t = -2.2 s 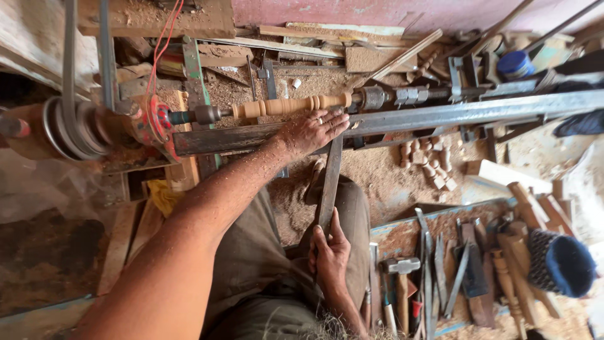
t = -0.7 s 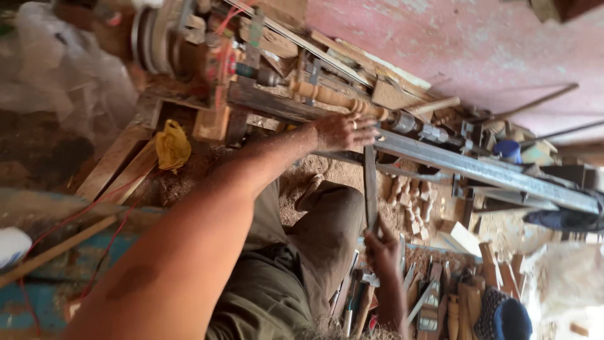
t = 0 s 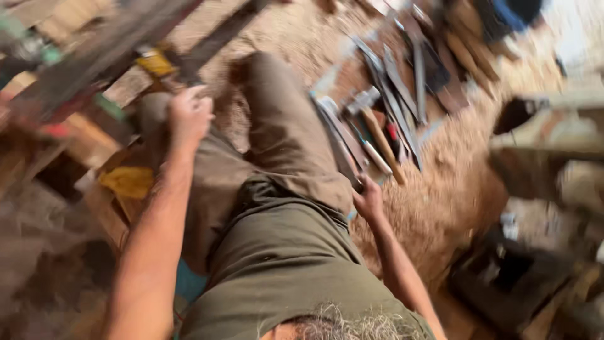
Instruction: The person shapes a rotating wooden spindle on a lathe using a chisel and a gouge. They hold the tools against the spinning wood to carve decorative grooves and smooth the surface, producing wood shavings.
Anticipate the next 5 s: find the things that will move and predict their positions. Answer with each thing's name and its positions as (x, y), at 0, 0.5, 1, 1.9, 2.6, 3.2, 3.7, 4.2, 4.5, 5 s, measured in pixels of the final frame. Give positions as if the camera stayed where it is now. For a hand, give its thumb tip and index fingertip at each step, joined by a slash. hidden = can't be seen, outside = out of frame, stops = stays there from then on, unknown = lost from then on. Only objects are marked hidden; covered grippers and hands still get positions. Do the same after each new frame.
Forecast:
wide dark chisel with wooden handle: (343, 135) (343, 135) (347, 140) (145, 90) (139, 87) (144, 85) (150, 84) (151, 79) (153, 77) (161, 71)
left hand: (207, 100)/(207, 88) (205, 105)/(201, 92) (211, 102)/(211, 93) (156, 96)/(130, 50) (155, 91)/(133, 48) (156, 91)/(138, 48) (161, 87)/(143, 45) (161, 86)/(143, 43) (162, 83)/(144, 40) (164, 77)/(150, 33)
right hand: (350, 187)/(358, 177) (344, 180)/(346, 191) (349, 178)/(360, 162) (168, 113)/(161, 76) (166, 113)/(160, 81) (169, 111)/(165, 79) (171, 108)/(168, 76) (177, 106)/(172, 75) (180, 105)/(174, 75) (184, 100)/(180, 69)

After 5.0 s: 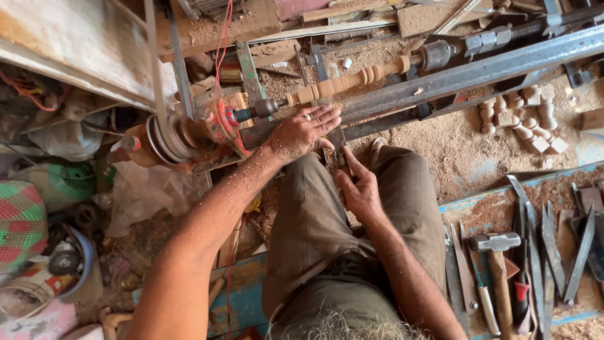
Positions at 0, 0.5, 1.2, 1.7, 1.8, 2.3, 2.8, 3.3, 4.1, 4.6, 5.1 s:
wide dark chisel with wooden handle: (340, 151) (344, 150) (352, 144) (358, 143) (358, 142) (363, 139) (346, 148) (329, 152) (364, 148) (381, 140) (384, 139)
left hand: (331, 149)/(341, 118) (335, 147)/(346, 116) (344, 145)/(353, 113) (350, 143)/(356, 111) (350, 142)/(356, 111) (355, 140)/(361, 109) (340, 152)/(352, 122) (324, 153)/(341, 126) (352, 139)/(376, 123) (342, 139)/(385, 112) (339, 128)/(387, 109)
right hand: (338, 173)/(346, 148) (343, 172)/(351, 148) (353, 168)/(358, 142) (361, 165)/(364, 140) (362, 165)/(365, 139) (368, 163)/(370, 139) (348, 173)/(354, 147) (323, 177)/(335, 152) (356, 175)/(371, 148) (380, 163)/(386, 138) (385, 161)/(389, 138)

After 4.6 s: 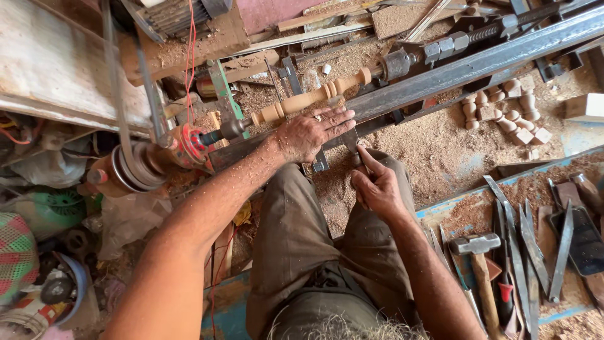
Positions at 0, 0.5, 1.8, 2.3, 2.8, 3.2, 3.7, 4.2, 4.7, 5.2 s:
wide dark chisel with wooden handle: (354, 149) (356, 148) (352, 148) (484, 257) (433, 285) (433, 285) hidden hidden hidden hidden
teal-necked chisel with wooden handle: (465, 285) (465, 285) (465, 285) (465, 285) (465, 285) (459, 296) (381, 143) (373, 135) (353, 140) (373, 129)
left hand: (315, 150)/(354, 122) (312, 140)/(356, 119) (329, 130)/(349, 118) (332, 207)/(334, 191) (333, 206)/(336, 196) (327, 199)/(331, 190) (352, 146)/(378, 127) (334, 128)/(365, 116) (341, 126)/(351, 113) (336, 123)/(356, 110)
right hand: (353, 174)/(359, 148) (357, 172)/(360, 148) (351, 174)/(356, 148) (469, 290)/(478, 293) (445, 311)/(450, 310) (455, 314)/(465, 295) (386, 165)/(390, 138) (384, 152)/(381, 131) (354, 162)/(359, 140) (385, 150)/(381, 130)

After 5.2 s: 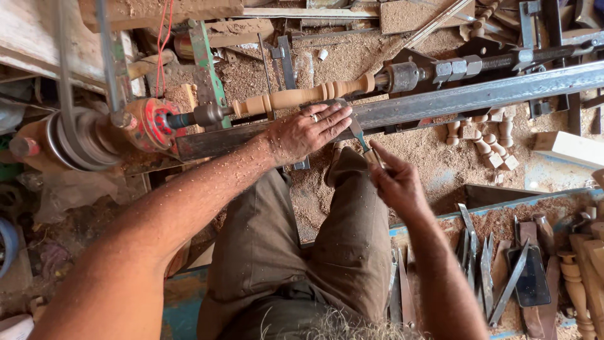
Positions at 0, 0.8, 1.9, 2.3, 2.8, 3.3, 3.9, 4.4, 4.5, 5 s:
teal-necked chisel with wooden handle: (363, 144) (380, 132) (329, 153) (339, 157) (318, 151) (330, 148) (351, 140) (361, 147) stops
left hand: (325, 128)/(349, 118) (322, 127)/(351, 118) (326, 130)/(338, 118) (329, 140)/(335, 133) (322, 137)/(324, 124) (321, 139)/(328, 124) (324, 136)/(339, 120) (317, 138)/(350, 121) stops
right hand: (372, 167)/(371, 144) (392, 148)/(381, 128) (326, 173)/(331, 153) (338, 187)/(352, 162) (310, 168)/(322, 147) (324, 173)/(331, 152) (355, 166)/(353, 145) (374, 160)/(357, 148) (373, 160)/(361, 143) (366, 161)/(361, 143)

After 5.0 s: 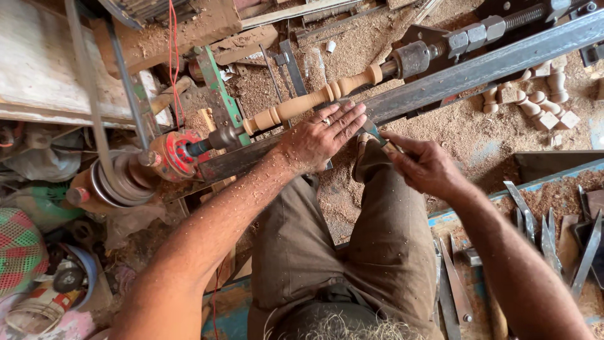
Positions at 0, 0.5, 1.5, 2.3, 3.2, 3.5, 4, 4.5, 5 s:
teal-necked chisel with wooden handle: (380, 140) (348, 154) (325, 153) (333, 156) (371, 135) (367, 138) (344, 150) (329, 153) (362, 150)
left hand: (332, 138)/(362, 115) (344, 138)/(351, 118) (330, 134)/(328, 127) (329, 128)/(331, 127) (335, 134)/(341, 127) (345, 149)/(352, 118) (335, 141)/(341, 125) (337, 138)/(333, 127) (329, 142)/(370, 122)
right hand: (390, 155)/(382, 136) (348, 169)/(349, 149) (316, 174)/(330, 150) (328, 176)/(337, 151) (384, 151)/(375, 134) (377, 161)/(372, 137) (342, 175)/(352, 147) (321, 178)/(336, 152) (370, 174)/(366, 150)

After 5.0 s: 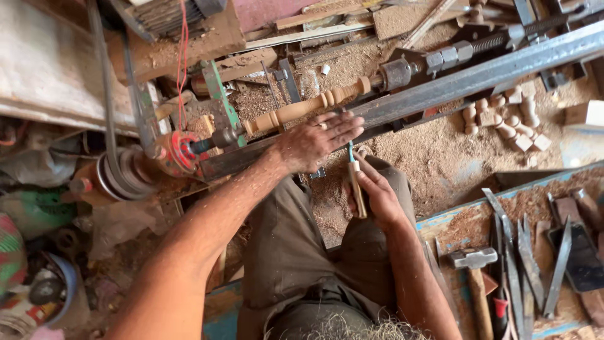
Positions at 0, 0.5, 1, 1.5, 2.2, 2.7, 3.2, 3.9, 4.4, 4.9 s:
teal-necked chisel with wooden handle: (351, 155) (378, 138) (373, 141) (350, 153) (378, 132) (384, 134) (370, 138) (351, 156) (328, 157) (329, 152)
left hand: (321, 148)/(358, 129) (349, 131)/(369, 119) (352, 133)/(362, 121) (353, 131)/(358, 119) (352, 130)/(366, 116) (351, 133)/(368, 119) (353, 130)/(360, 119) (344, 137)/(352, 131) (320, 150)/(333, 130) (316, 150)/(336, 128)
right hand: (358, 175)/(355, 155) (389, 158)/(384, 133) (381, 162)/(379, 139) (346, 172)/(352, 148) (392, 152)/(385, 129) (399, 149)/(388, 129) (383, 157)/(375, 139) (349, 177)/(359, 155) (322, 179)/(333, 155) (322, 176)/(332, 155)

